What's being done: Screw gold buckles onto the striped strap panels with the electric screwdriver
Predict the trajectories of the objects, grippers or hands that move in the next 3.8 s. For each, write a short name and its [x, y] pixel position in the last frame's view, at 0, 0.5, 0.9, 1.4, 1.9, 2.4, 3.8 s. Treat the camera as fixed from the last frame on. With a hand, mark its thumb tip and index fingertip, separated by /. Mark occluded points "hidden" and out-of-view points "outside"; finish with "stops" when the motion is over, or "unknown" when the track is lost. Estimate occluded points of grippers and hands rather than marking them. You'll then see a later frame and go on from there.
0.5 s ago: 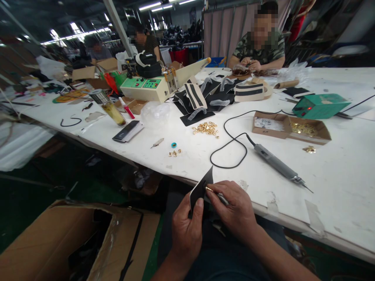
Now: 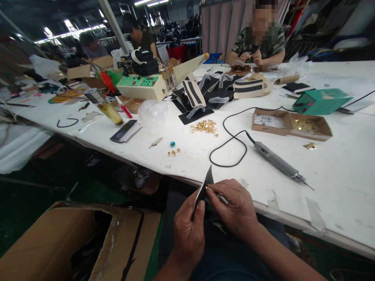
beige panel with black stripes: [202, 194] [203, 197] [209, 202] [231, 219] [229, 212] [226, 224] [229, 218]
left hand: [201, 203]/[205, 189] [203, 208]/[203, 189] [193, 213]/[202, 192] [218, 184]/[201, 166] [223, 182]/[212, 168] [221, 184]/[215, 169] [221, 183]/[223, 179]
right hand: [210, 190]/[206, 190] [209, 190]/[206, 189] [208, 218]/[205, 192] [227, 187]/[223, 188] [228, 186]/[227, 190] [226, 183]/[227, 188] [227, 181]/[226, 179]

